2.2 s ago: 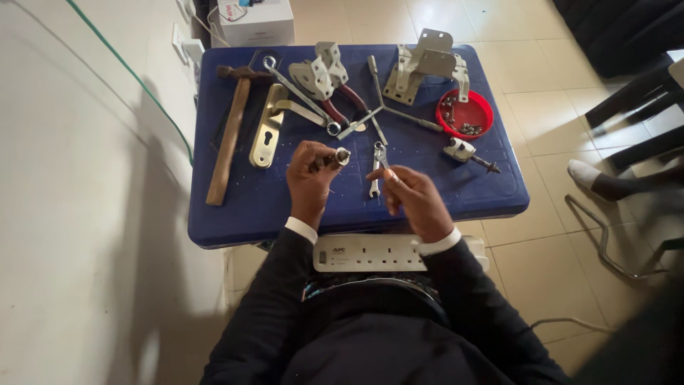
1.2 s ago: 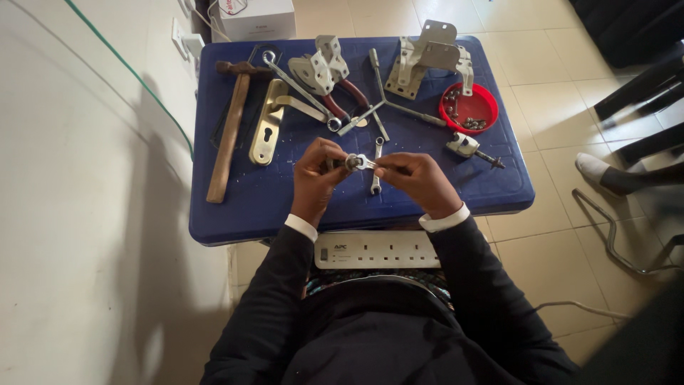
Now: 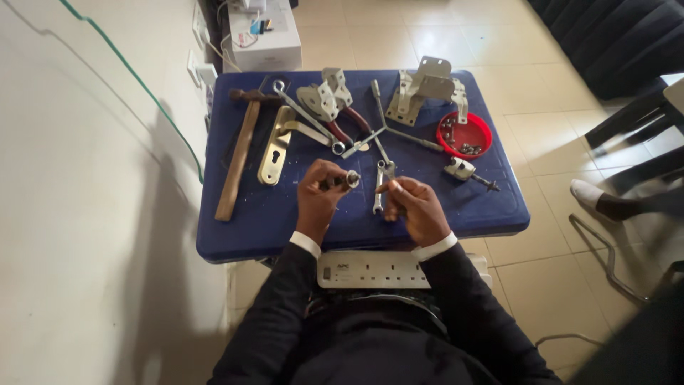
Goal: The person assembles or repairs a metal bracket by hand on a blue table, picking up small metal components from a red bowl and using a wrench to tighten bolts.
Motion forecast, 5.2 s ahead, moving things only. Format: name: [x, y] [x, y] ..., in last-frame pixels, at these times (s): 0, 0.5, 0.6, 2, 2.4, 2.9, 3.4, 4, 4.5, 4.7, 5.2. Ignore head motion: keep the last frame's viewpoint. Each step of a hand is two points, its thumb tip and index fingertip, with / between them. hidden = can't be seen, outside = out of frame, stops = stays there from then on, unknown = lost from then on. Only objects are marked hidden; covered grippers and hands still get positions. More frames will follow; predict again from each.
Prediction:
dark bolt assembly with washer and nut: [342, 181] [348, 185] [347, 184] [351, 187] [352, 187] [353, 186] [350, 188] [348, 182] [351, 179] [354, 183] [356, 186]
small silver open-end wrench: [393, 187] [399, 185] [398, 183] [394, 184] [395, 185] [392, 184] [393, 183] [394, 177] [398, 174] [399, 179] [394, 187]

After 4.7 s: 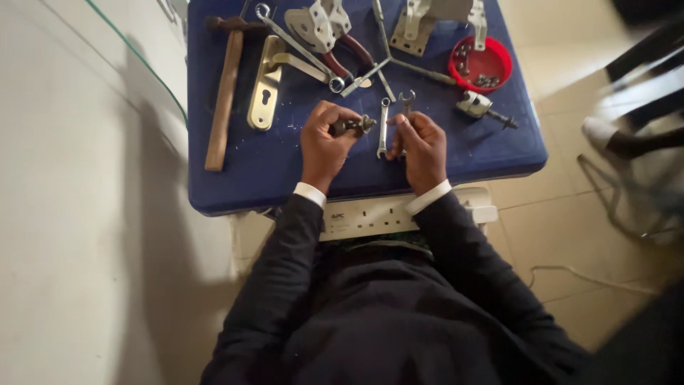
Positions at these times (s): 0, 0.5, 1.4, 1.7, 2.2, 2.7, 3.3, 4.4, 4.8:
dark bolt assembly with washer and nut: [355, 125] [357, 129] [355, 131] [355, 132] [355, 138] [353, 129] [354, 103] [361, 100] [359, 109]
small silver open-end wrench: [406, 120] [401, 128] [392, 145] [389, 146] [391, 149] [384, 144] [386, 118] [388, 118] [391, 118]
left hand: [364, 129]/[359, 120] [367, 133]/[361, 124] [368, 134]/[361, 127] [368, 136]/[362, 129] [373, 144]/[363, 137] [368, 133]/[359, 129] [365, 103]/[359, 104] [372, 101]/[367, 92] [373, 110]/[367, 103]
right hand: [400, 118]/[390, 124] [398, 124]/[384, 125] [388, 144]/[384, 144] [387, 147]/[381, 145] [388, 149]/[380, 155] [383, 141]/[373, 151] [385, 113]/[372, 129] [386, 112]/[374, 129] [393, 109]/[375, 130]

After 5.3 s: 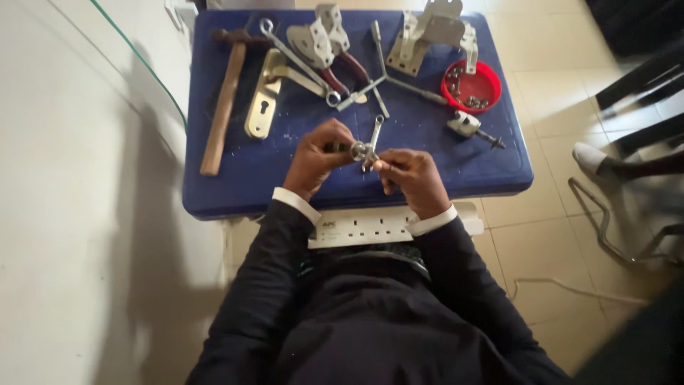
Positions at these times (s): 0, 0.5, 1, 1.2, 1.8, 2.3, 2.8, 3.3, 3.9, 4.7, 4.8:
small silver open-end wrench: [381, 164] [382, 166] [394, 167] [386, 169] [382, 168] [370, 178] [388, 169] [385, 167] [385, 166] [381, 154] [381, 154]
right hand: [375, 164]/[370, 164] [378, 164]/[370, 171] [396, 158]/[377, 163] [381, 165]/[373, 166] [382, 168]/[375, 167] [374, 162]/[363, 175] [386, 165]/[378, 160] [386, 170]/[378, 167] [383, 170]/[378, 165] [383, 160]/[377, 156] [382, 159]/[375, 154]

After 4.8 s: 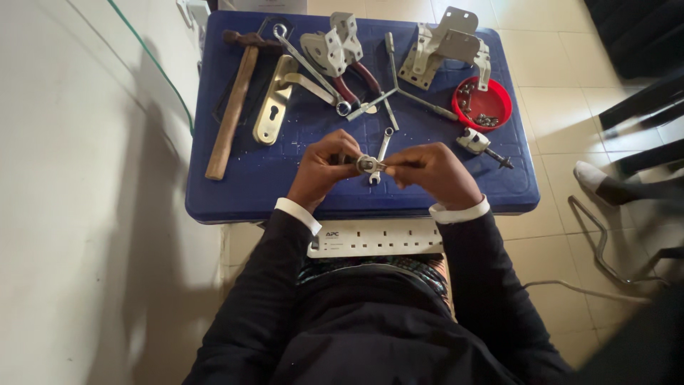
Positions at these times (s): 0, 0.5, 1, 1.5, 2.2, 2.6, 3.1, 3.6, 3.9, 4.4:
dark bolt assembly with washer and nut: [353, 160] [354, 158] [338, 147] [348, 154] [349, 151] [350, 148] [348, 151] [348, 152] [350, 155] [358, 159]
small silver open-end wrench: [390, 167] [388, 167] [387, 166] [389, 162] [358, 187] [227, 249] hidden hidden hidden hidden
left hand: [367, 170]/[360, 162] [368, 164]/[362, 158] [353, 149]/[346, 146] [364, 162]/[356, 157] [364, 154]/[361, 149] [355, 150]/[352, 144] [357, 152]/[352, 146] [359, 155]/[354, 149] [361, 157]/[356, 150] [365, 163]/[364, 154]
right hand: [390, 172]/[383, 166] [386, 171]/[378, 169] [385, 163]/[368, 169] [387, 165]/[387, 170] [362, 173]/[356, 187] [353, 178]/[342, 183] [374, 170]/[367, 172] [386, 171]/[385, 170] [401, 172]/[399, 168] [396, 182]/[391, 179]

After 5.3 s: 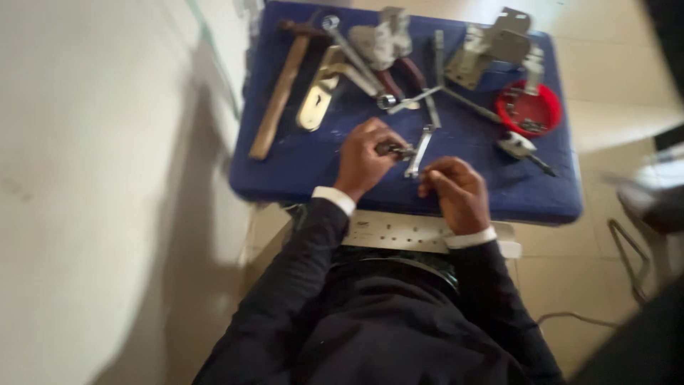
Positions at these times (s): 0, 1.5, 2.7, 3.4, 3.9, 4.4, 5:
dark bolt assembly with washer and nut: [395, 150] [396, 136] [400, 143] [390, 124] [389, 127] stops
Y-shaped three-way socket wrench: [440, 87] [440, 87] [460, 86] [501, 136] [491, 142] [486, 153] [481, 168]
left hand: [404, 151]/[403, 145] [406, 138]/[402, 130] [411, 149]/[407, 139] [399, 129]/[396, 122] [400, 129]/[396, 123] [397, 139]/[398, 133] [396, 131]/[394, 127]
right hand: [435, 175]/[430, 170] [468, 121]/[473, 114] [462, 93]/[460, 80] [503, 115]/[502, 116] [491, 126]/[493, 129] [486, 140]/[482, 141] [486, 137]/[468, 138]

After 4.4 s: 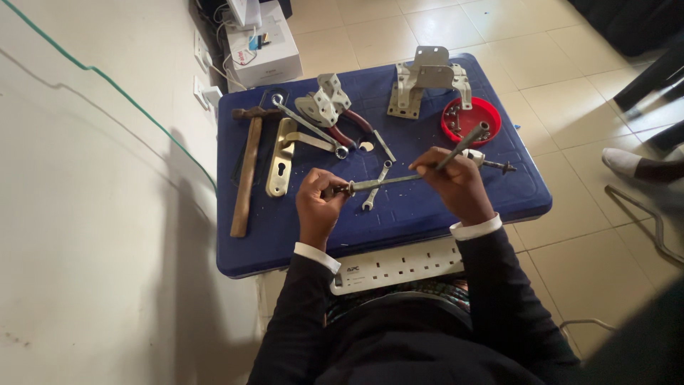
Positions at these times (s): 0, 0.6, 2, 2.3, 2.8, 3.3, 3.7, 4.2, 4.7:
dark bolt assembly with washer and nut: [340, 189] [337, 187] [332, 187] [332, 191] [336, 188] [334, 183] [324, 178] [321, 180] [318, 180]
Y-shaped three-way socket wrench: [432, 174] [434, 188] [425, 177] [419, 188] [427, 192] [421, 197] [408, 177] [400, 179] [397, 181]
left hand: [349, 190]/[347, 185] [344, 185]/[340, 183] [343, 184]/[335, 186] [341, 187]/[336, 186] [347, 180]/[335, 189] [350, 166]/[333, 181] [339, 165]/[323, 180] [337, 169]/[321, 182] [333, 165]/[317, 184]
right hand: [419, 169]/[416, 170] [417, 165]/[405, 171] [414, 195]/[410, 174] [415, 201]/[400, 182] [425, 164]/[409, 164] [434, 169]/[415, 179] [439, 178]/[422, 148] [403, 201]/[402, 177] [407, 165]/[401, 191]

